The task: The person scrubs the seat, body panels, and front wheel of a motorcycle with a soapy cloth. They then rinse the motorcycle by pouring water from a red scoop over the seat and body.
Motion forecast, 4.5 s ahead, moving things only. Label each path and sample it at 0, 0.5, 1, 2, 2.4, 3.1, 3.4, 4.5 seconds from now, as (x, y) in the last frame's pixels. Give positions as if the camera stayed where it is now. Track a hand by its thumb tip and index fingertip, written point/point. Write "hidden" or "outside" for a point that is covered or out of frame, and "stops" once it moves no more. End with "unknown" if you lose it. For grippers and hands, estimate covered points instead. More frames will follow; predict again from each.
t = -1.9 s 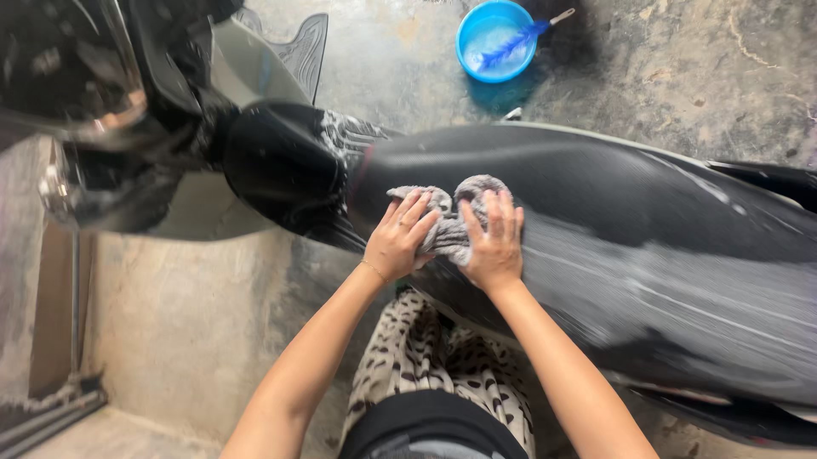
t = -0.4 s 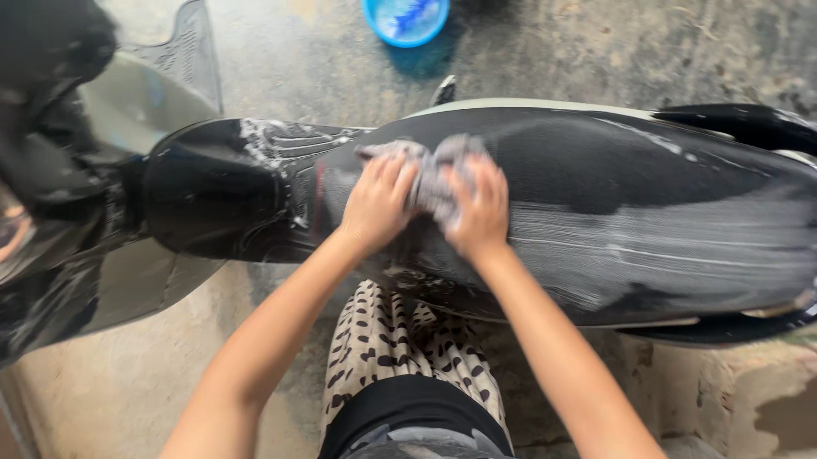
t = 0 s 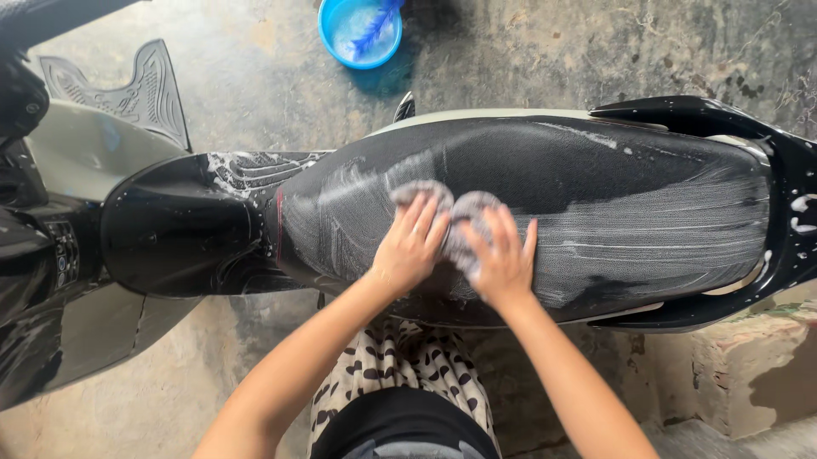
gray soapy cloth: (453, 223) (467, 156) (537, 256) (698, 182) (728, 155) (743, 189) (747, 149) (709, 269)
left hand: (447, 256)/(446, 213) (454, 190)/(453, 151) (517, 281)/(532, 241) (673, 218)/(695, 171) (716, 176)/(709, 135) (722, 220)/(747, 176) (728, 161)/(742, 121) (677, 301)/(716, 261)
right hand: (457, 254)/(463, 225) (473, 187)/(479, 152) (540, 284)/(552, 258) (687, 217)/(720, 188) (728, 172)/(748, 145) (737, 215)/(753, 192) (742, 165)/(770, 139) (697, 286)/(726, 267)

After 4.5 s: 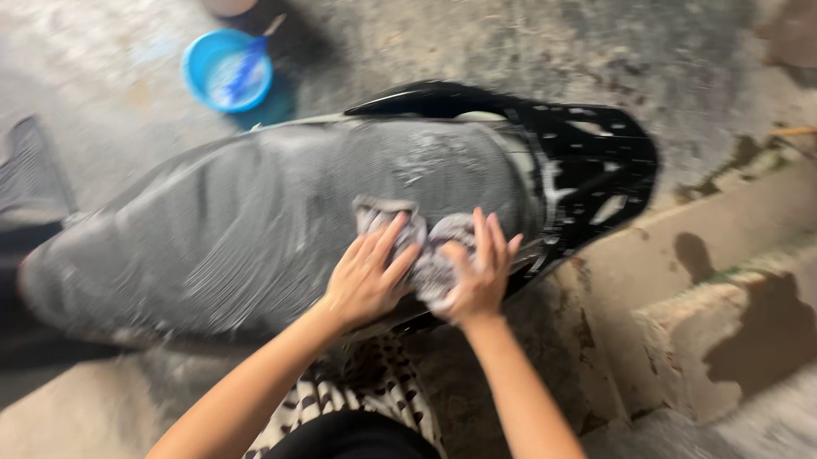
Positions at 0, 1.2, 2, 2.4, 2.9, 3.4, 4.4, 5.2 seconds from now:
gray soapy cloth: (425, 252) (127, 279) (8, 300) (80, 335) (31, 321) (158, 319) (395, 279) (488, 246)
left hand: (409, 292)/(418, 242) (131, 310)/(94, 292) (41, 316)/outside (136, 359)/(94, 341) (91, 344)/(50, 335) (137, 358)/(130, 337) (377, 329)/(393, 304) (472, 299)/(490, 271)
right hand: (417, 272)/(442, 247) (173, 296)/(147, 265) (34, 302)/outside (75, 374)/(42, 338) (35, 356)/outside (204, 351)/(182, 328) (426, 301)/(419, 296) (513, 261)/(509, 245)

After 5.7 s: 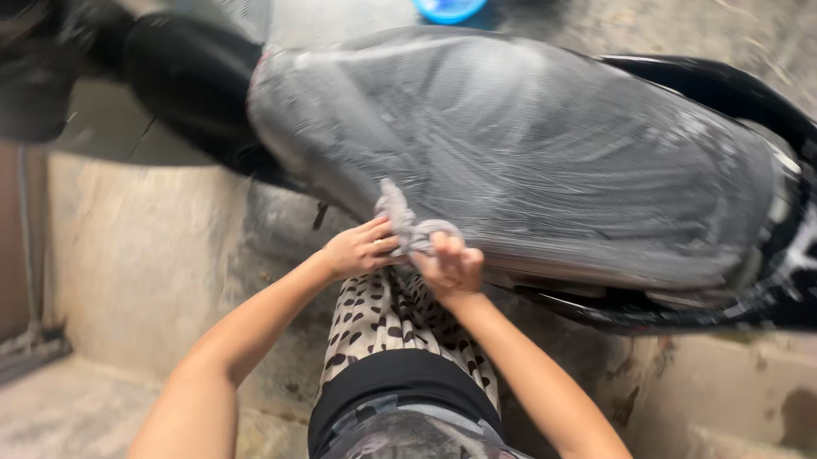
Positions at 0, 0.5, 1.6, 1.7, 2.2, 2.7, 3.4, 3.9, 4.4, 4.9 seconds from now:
gray soapy cloth: (411, 227) (400, 227) (250, 105) (246, 110) (260, 94) (260, 156) (303, 49) (332, 31) (433, 83) (423, 18)
left hand: (386, 261)/(407, 258) (380, 257)/(396, 253) (251, 140)/(239, 105) (254, 142)/(231, 109) (256, 109)/(263, 105) (304, 187)/(304, 196) (296, 63)/(277, 30) (322, 30)/(324, 36) (413, 106)/(427, 94) (411, 23)/(408, 28)
right hand: (421, 256)/(418, 253) (417, 251)/(410, 250) (272, 127)/(249, 88) (269, 125)/(239, 85) (252, 96)/(259, 66) (237, 151)/(224, 140) (331, 59)/(323, 27) (338, 33)/(349, 23) (444, 123)/(441, 80) (438, 31)/(454, 22)

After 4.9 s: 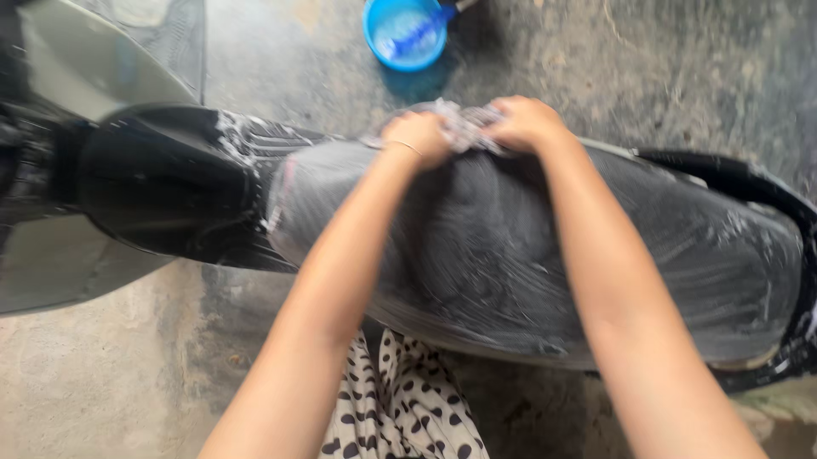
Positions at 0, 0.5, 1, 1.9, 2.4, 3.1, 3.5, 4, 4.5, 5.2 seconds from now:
gray soapy cloth: (465, 125) (568, 154) (753, 331) (722, 290) (553, 312) (420, 273) (356, 376) outside outside outside
left hand: (458, 134)/(445, 132) (561, 189)/(561, 156) (718, 354)/(750, 342) (687, 309)/(715, 293) (520, 330)/(548, 301) (415, 305)/(415, 281) (343, 398)/(334, 377) outside outside outside
right hand: (485, 139)/(492, 125) (590, 173)/(601, 140) (734, 374)/(775, 361) (730, 330)/(770, 310) (590, 355)/(595, 327) (457, 282)/(444, 256) (388, 379)/(371, 352) outside outside outside

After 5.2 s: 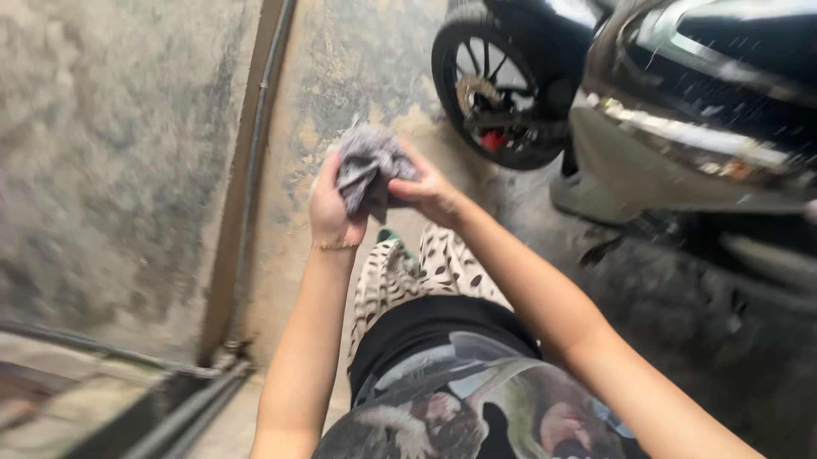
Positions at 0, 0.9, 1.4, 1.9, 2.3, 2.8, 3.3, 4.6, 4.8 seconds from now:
gray soapy cloth: (370, 168) outside outside outside (559, 25) outside outside outside (554, 8)
left hand: (331, 151)/(357, 146) outside outside outside outside outside outside outside outside/(598, 0)
right hand: (395, 184)/(383, 141) outside (481, 9)/(492, 20) (517, 85)/(513, 86) (558, 91)/(552, 116) (538, 20)/(531, 45) (530, 5)/(530, 23) (544, 27)/(539, 46) (542, 51)/(535, 60)

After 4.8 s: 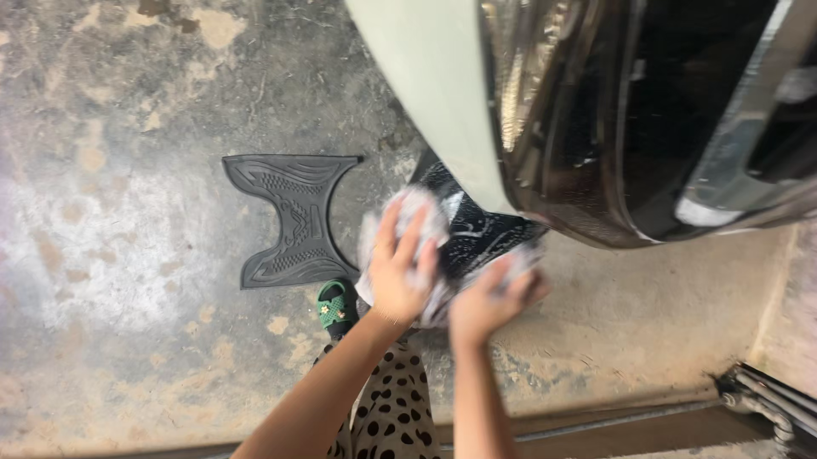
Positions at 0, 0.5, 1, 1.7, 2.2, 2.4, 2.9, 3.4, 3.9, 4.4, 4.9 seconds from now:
gray soapy cloth: (440, 265) (430, 275) (401, 337) (417, 298) (419, 339) (593, 257) (579, 230) (792, 63) (609, 229) outside outside
left hand: (430, 241)/(423, 207) (404, 223)/(395, 197) (383, 305)/(366, 278) (389, 250)/(385, 221) (355, 290)/(353, 294) (469, 223)/(447, 196) (538, 241)/(566, 222) unknown
right hand: (505, 260)/(508, 258) (504, 268)/(515, 273) (445, 320)/(461, 313) (481, 283)/(490, 279) (484, 326)/(506, 316) (729, 261)/outside (607, 234)/(604, 242) outside (680, 236)/(682, 233) outside outside

